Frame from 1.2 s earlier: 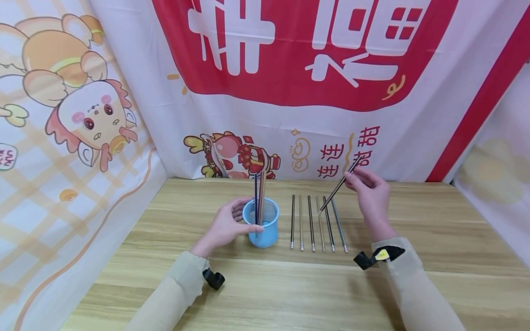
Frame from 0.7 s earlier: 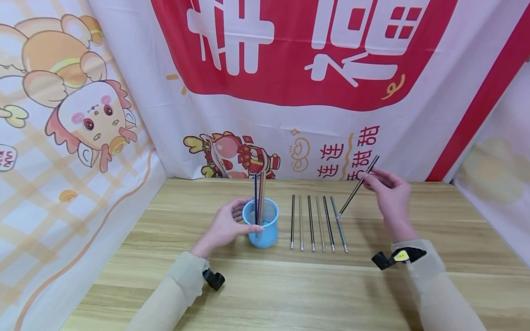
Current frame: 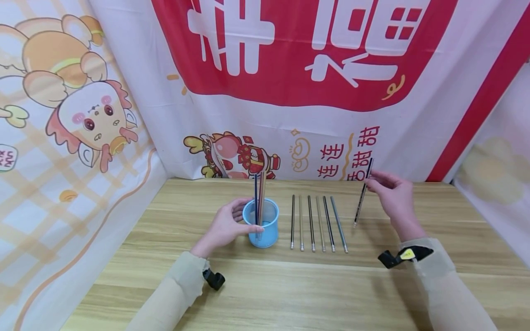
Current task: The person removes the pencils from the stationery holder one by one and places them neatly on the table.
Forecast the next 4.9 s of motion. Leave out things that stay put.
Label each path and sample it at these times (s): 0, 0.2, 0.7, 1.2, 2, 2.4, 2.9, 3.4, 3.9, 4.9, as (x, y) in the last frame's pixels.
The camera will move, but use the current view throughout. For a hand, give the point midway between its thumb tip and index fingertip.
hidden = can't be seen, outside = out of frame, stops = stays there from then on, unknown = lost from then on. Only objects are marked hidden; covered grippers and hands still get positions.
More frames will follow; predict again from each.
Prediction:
black pencil: (364, 191) (361, 200) (357, 215) (353, 223) stops
right hand: (364, 174) (361, 178) (351, 193) (344, 204) (342, 206) (342, 206) (346, 187) (325, 175) (291, 177) (262, 191)

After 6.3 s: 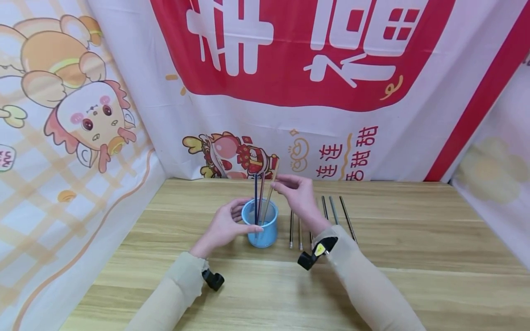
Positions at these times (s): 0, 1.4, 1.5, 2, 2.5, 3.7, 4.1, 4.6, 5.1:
tan yellow pencil: (270, 193) (334, 181) (336, 183) (348, 192) (367, 197) (363, 220) stops
right hand: (269, 180) (335, 164) (337, 167) (349, 176) (367, 182) (355, 204) (352, 206) (352, 208) (350, 192)

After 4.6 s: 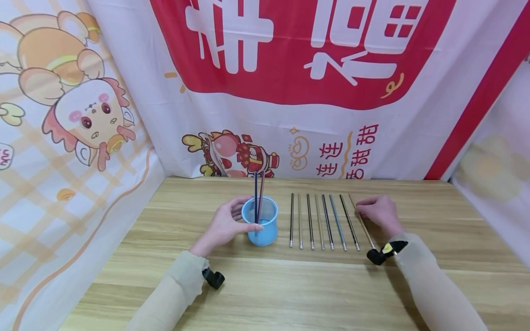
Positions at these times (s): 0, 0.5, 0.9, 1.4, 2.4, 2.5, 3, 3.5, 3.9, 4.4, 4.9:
red pencil: (260, 201) (260, 201) (260, 201) (260, 201) (260, 202) (261, 202) (261, 201) (266, 194) (276, 182) (298, 166) (327, 165)
right hand: (352, 206) (350, 191) (323, 180) (280, 180) (257, 189) (257, 189) (258, 188) (264, 181) (277, 168) (301, 154) (329, 152)

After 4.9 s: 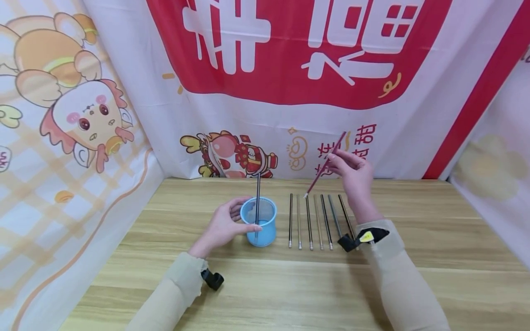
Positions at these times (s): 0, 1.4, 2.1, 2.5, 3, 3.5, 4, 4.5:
red pencil: (325, 165) (371, 203) (374, 219) stops
right hand: (327, 152) (363, 187) (363, 206) (362, 207) (364, 195) (353, 169) (307, 178) (277, 192)

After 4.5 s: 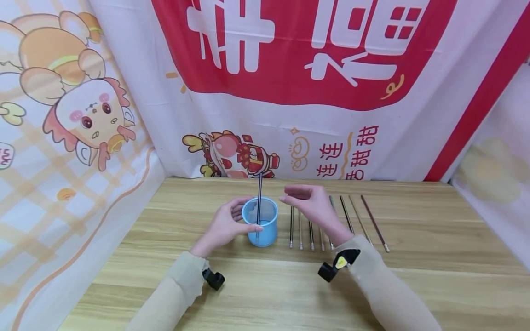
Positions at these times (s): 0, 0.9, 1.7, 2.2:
dark blue pencil: (259, 205) (259, 205) (266, 195) hidden
right hand: (279, 192) (256, 191) (266, 177) unknown

